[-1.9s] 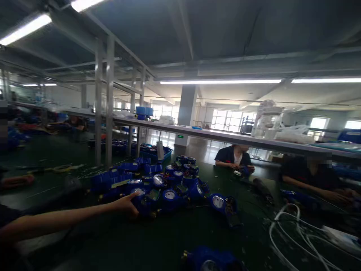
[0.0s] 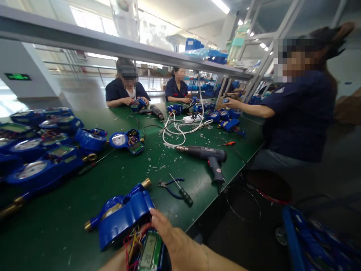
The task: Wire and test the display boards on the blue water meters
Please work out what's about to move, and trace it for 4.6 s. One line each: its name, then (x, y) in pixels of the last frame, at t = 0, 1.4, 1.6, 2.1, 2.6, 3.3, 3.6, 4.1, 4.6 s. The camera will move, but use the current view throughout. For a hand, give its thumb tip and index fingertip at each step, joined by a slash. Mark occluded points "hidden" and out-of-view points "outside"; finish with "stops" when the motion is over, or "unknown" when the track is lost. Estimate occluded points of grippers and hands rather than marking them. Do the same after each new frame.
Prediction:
LCD display board in blue holder: (151, 251) (148, 251) (149, 251) (148, 252) (144, 255) (143, 257) (143, 260) (143, 258) (142, 254)
green-handled screwdriver: (182, 191) (174, 244) (169, 254) (166, 265) outside outside outside outside outside
left hand: (150, 270)/(157, 228) outside/(156, 231) outside/(155, 227) outside/(152, 228) outside/(153, 228) outside/(152, 233) outside/(151, 233) outside/(150, 232) outside/(149, 229)
right hand: outside/(154, 219) (188, 255)/(175, 243) (187, 263)/(169, 248) outside outside outside outside outside outside

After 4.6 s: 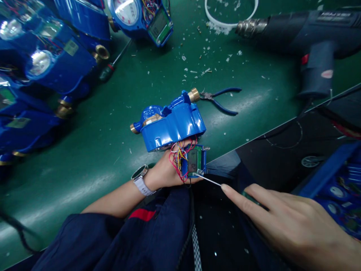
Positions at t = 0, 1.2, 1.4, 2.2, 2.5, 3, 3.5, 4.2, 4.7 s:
green-handled screwdriver: (227, 187) (226, 185) (227, 185) (224, 184) (230, 198) (230, 183) (229, 186) (229, 184) (223, 184)
left hand: (202, 181)/(200, 142) (201, 180)/(201, 142) (202, 181)/(200, 141) (200, 173)/(203, 142) (202, 177)/(200, 141) (202, 180)/(200, 143) (200, 184)/(198, 141) (199, 177)/(197, 142) (201, 175)/(202, 143)
right hand: (264, 204)/(224, 188) (270, 202)/(223, 184) (272, 199)/(224, 183) (253, 195)/(222, 184) (276, 212)/(230, 195) (258, 194)/(227, 184) (276, 204)/(227, 185) (258, 193)/(222, 183) (236, 191)/(216, 180)

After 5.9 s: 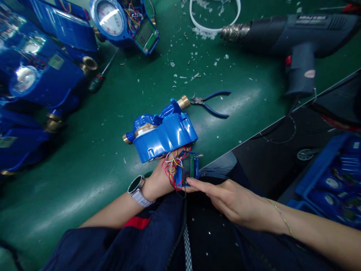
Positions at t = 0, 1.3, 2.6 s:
green-handled screwdriver: (212, 193) (217, 188) (221, 194)
left hand: (193, 176)/(194, 147) (198, 195)/(193, 150) (199, 202)/(193, 154)
right hand: (209, 194)/(185, 179) (226, 193)/(203, 185) (244, 203)/(218, 196)

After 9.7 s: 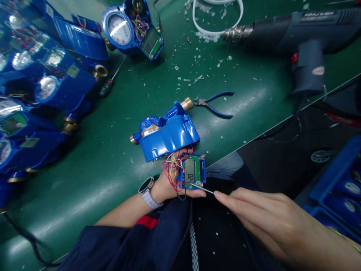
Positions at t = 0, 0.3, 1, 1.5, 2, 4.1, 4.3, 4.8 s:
LCD display board in blue holder: (192, 172) (191, 172) (189, 173) (173, 188) (158, 194) (160, 186) (166, 188) (171, 188)
green-handled screwdriver: (221, 196) (219, 194) (212, 195) (192, 198) (161, 167) hidden (188, 181) (203, 190)
left hand: (202, 201)/(193, 152) (200, 200)/(190, 152) (203, 200)/(199, 163) (172, 218)/(193, 187) (150, 231)/(179, 181) (176, 193)/(159, 163) (183, 194)/(164, 164) (190, 198)/(171, 166)
right hand: (242, 209)/(215, 198) (244, 208)/(213, 194) (226, 204)/(201, 195) (225, 194)/(193, 198) (195, 154)/(176, 169) unknown

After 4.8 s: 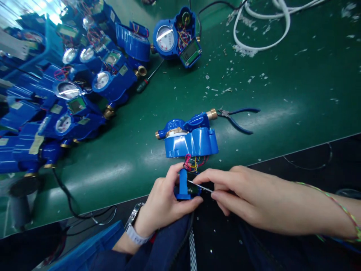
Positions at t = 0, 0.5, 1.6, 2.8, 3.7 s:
LCD display board in blue holder: (184, 184) (189, 183) (195, 183) (195, 180) (194, 178)
green-handled screwdriver: (214, 193) (218, 193) (214, 187) (273, 123) (237, 104)
left hand: (199, 197)/(187, 166) (199, 189)/(188, 164) (203, 196)/(197, 163) (198, 199)/(191, 155) (195, 198)/(195, 156)
right hand: (214, 191)/(194, 185) (219, 192)/(197, 176) (210, 185)/(189, 167) (265, 112)/(261, 100) (223, 155)/(223, 126)

